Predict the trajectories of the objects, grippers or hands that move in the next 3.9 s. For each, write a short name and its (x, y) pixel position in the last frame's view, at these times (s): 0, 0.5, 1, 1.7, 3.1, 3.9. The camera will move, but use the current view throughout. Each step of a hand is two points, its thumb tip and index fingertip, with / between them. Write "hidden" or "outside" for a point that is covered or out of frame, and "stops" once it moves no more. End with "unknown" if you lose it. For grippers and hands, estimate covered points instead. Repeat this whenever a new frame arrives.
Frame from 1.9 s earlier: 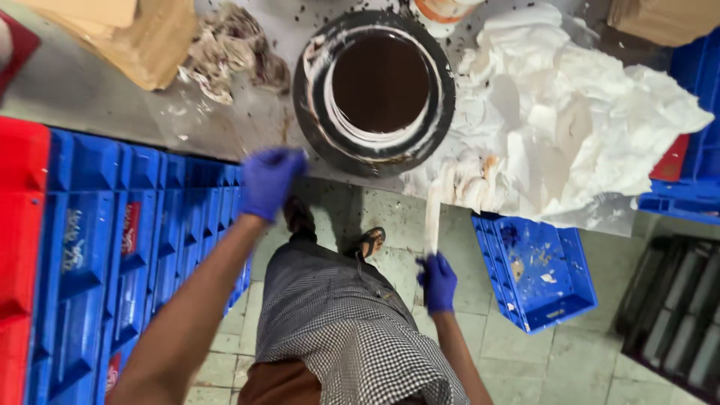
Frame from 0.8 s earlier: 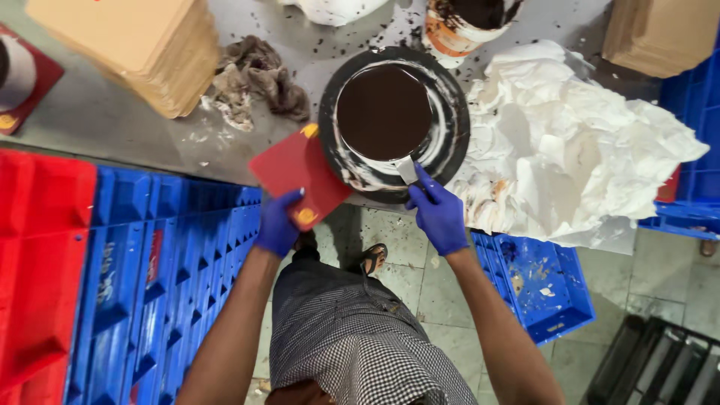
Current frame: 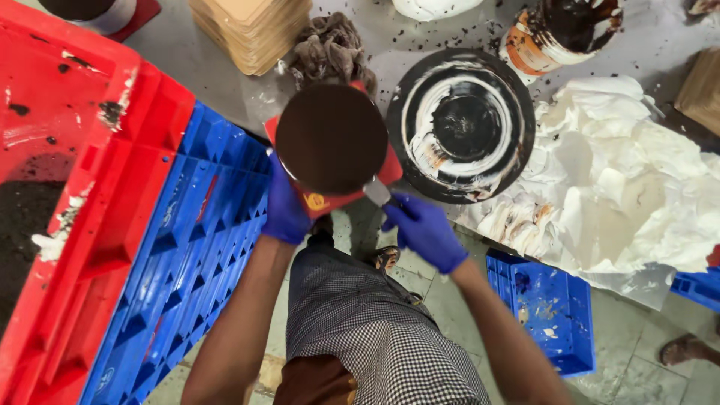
chocolate-glazed cake with white sides: (332, 138) (353, 141) outside outside hidden hidden
red square cake board: (333, 158) (412, 169) outside outside hidden hidden
palette knife with black handle: (378, 192) (550, 251) (470, 139) (415, 143) (516, 176) (433, 237)
black round cake turntable: (460, 126) (460, 126) (460, 126) (460, 126) (443, 129) (457, 133)
left hand: (278, 149)/(312, 134) (347, 165)/(358, 143) outside outside (416, 52)/(422, 65) (391, 235)/(394, 237)
right hand: (388, 208)/(384, 197) (575, 290)/(551, 291) (497, 174)/(475, 172) (430, 143)/(430, 144) (513, 218)/(530, 194) (438, 275)/(455, 247)

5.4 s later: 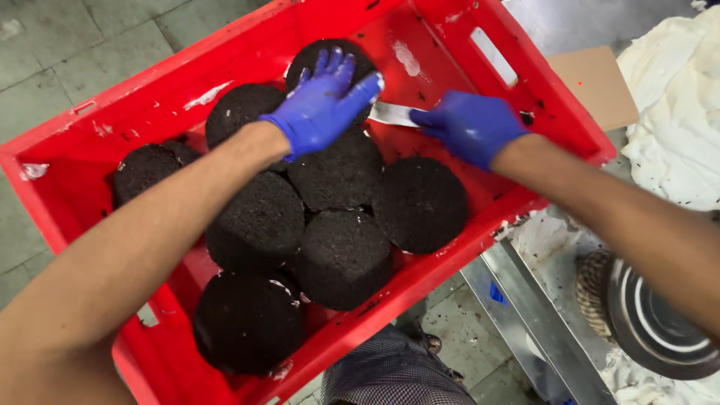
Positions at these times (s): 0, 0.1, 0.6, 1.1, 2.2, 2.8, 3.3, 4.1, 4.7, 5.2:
palette knife with black handle: (403, 116) (394, 107) (642, 77) outside outside (585, 392) outside outside outside (693, 352)
black round cake turntable: (669, 309) (669, 309) (669, 309) (669, 309) (669, 309) (669, 309) (669, 309) (619, 283) (618, 286) (626, 291)
round dark chocolate sponge cake: (331, 77) (329, 73) (561, 57) outside (706, 302) (706, 312) stops
left hand: (376, 88)/(345, 54) (381, 97)/(346, 56) (464, 22)/(449, 9) outside (666, 265)/(659, 251) (651, 278)/(640, 250) (658, 287)/(646, 262) (542, 280)/(539, 276) (544, 266)/(542, 258) (548, 277)/(544, 269)
right hand: (420, 130)/(412, 120) (411, 122)/(397, 107) (653, 111)/(657, 87) outside outside outside/(589, 404) outside outside outside (679, 398)/(701, 373)

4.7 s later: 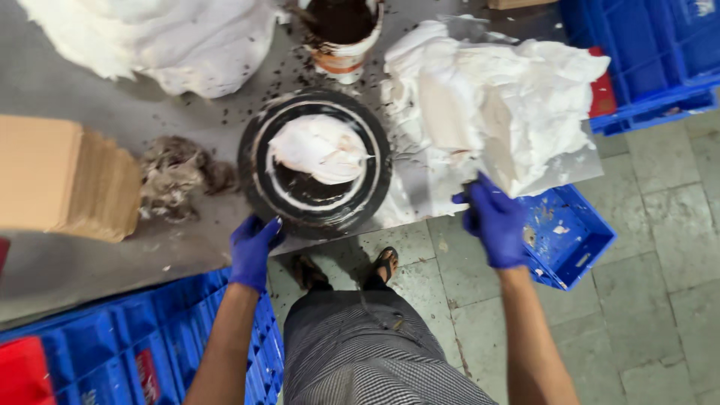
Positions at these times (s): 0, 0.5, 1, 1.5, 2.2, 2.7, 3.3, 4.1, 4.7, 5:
palette knife with black handle: (467, 163) (353, 180) (368, 197) (371, 175) (351, 220) (342, 213) (376, 187) (466, 172) (463, 191) (478, 128)
left hand: (276, 222)/(273, 213) (287, 223)/(287, 214) (269, 208)/(274, 201) (251, 197)/(256, 189) (246, 211)/(257, 206) (248, 199)/(260, 196) (263, 196)/(279, 193) (290, 238)/(289, 229) (237, 200)/(250, 188) (292, 221)/(297, 215)
right hand: (475, 185)/(473, 170) (389, 211)/(369, 188) (394, 223)/(387, 207) (396, 207)/(378, 184) (391, 248)/(369, 229) (384, 239)/(359, 217) (403, 219)/(396, 199) (471, 197)/(468, 175) (472, 188)/(459, 197) (490, 165)/(481, 149)

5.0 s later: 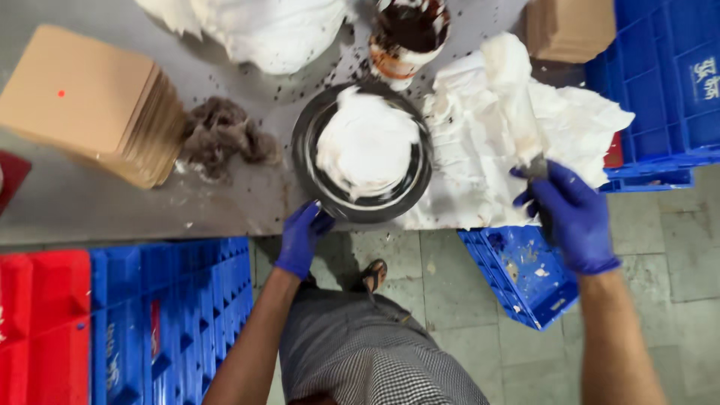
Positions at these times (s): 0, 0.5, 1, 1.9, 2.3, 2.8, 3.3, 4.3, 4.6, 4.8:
palette knife with black handle: (529, 146) (416, 129) (397, 158) (384, 144) (383, 151) (366, 135) (359, 110) (374, 144) (375, 146) (352, 121)
left hand: (315, 207)/(319, 202) (325, 199)/(329, 192) (329, 191)/(330, 183) (326, 191)/(318, 180) (321, 185)/(314, 174) (339, 197)/(336, 188) (348, 202)/(345, 194) (336, 196)/(334, 190) (317, 188)/(314, 177) (360, 214)/(356, 212)
right hand: (535, 180)/(526, 166) (452, 145)/(411, 129) (422, 169)/(421, 167) (392, 143)/(398, 151) (389, 143)/(393, 145) (376, 134)/(378, 135) (380, 120)/(375, 124) (375, 135)/(383, 134) (377, 138)/(387, 137) (366, 123)/(371, 120)

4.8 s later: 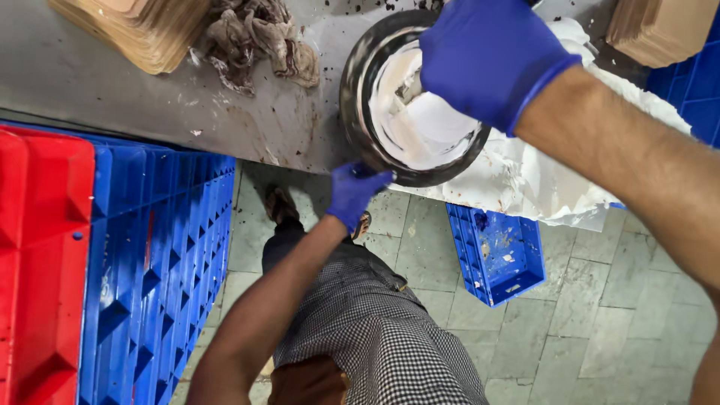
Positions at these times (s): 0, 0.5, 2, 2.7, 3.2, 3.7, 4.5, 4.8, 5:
palette knife with black handle: (439, 62) (451, 82) (466, 216) (453, 164) (448, 201) (491, 241) (481, 204) (445, 242) (482, 270)
left hand: (388, 168)/(383, 164) outside (313, 168)/(326, 167) (373, 16)/(377, 31) (353, 193)/(353, 182) (357, 161)/(355, 155) (308, 126)/(317, 133) (336, 80)/(346, 80) (382, 25)/(379, 33)
right hand: (455, 70)/(461, 68) (439, 124)/(441, 125) (457, 249)/(462, 232) (444, 199)/(464, 177) (444, 235)/(463, 209) (481, 258)/(500, 243) (465, 219)/(485, 205) (426, 272)/(441, 257) (462, 287)/(471, 279)

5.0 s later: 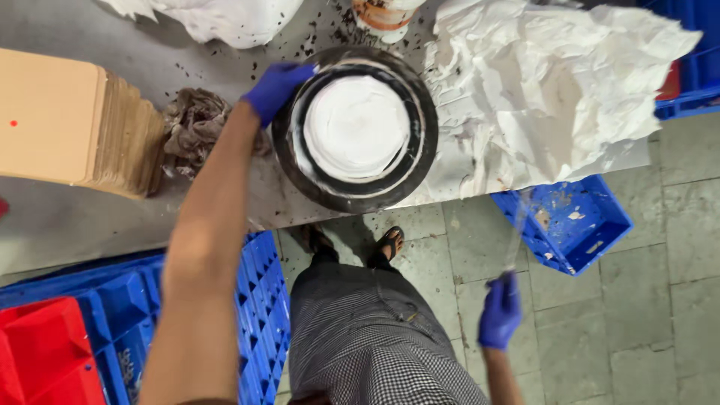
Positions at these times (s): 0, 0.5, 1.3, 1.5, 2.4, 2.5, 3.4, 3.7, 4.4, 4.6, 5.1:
palette knife with black handle: (513, 253) (444, 167) (421, 168) (417, 168) (408, 178) (408, 178) (476, 184) (471, 213) (434, 183) (433, 212) (450, 237)
crumpled stained rag: (200, 130) (200, 130) (200, 130) (200, 130) (200, 130) (200, 130) (200, 130) (200, 130) (200, 130) (200, 130) (221, 133)
left hand: (307, 70)/(313, 74) (424, 264)/(423, 229) (440, 249)/(427, 194) (436, 250)/(424, 198) (432, 254)/(420, 206) (429, 255)/(419, 208) (345, 204)/(343, 198) (308, 195)/(310, 190) (291, 139)/(307, 139) (360, 236)/(363, 229) (255, 136)/(222, 111)
right hand: (496, 278)/(505, 266) (462, 208)/(457, 185) (437, 209)/(435, 184) (434, 212)/(433, 187) (430, 221)/(426, 200) (430, 222)/(427, 201) (469, 208)/(483, 187) (466, 249)/(477, 229) (440, 218)/(449, 189) (444, 251)/(451, 223) (456, 273)/(467, 246)

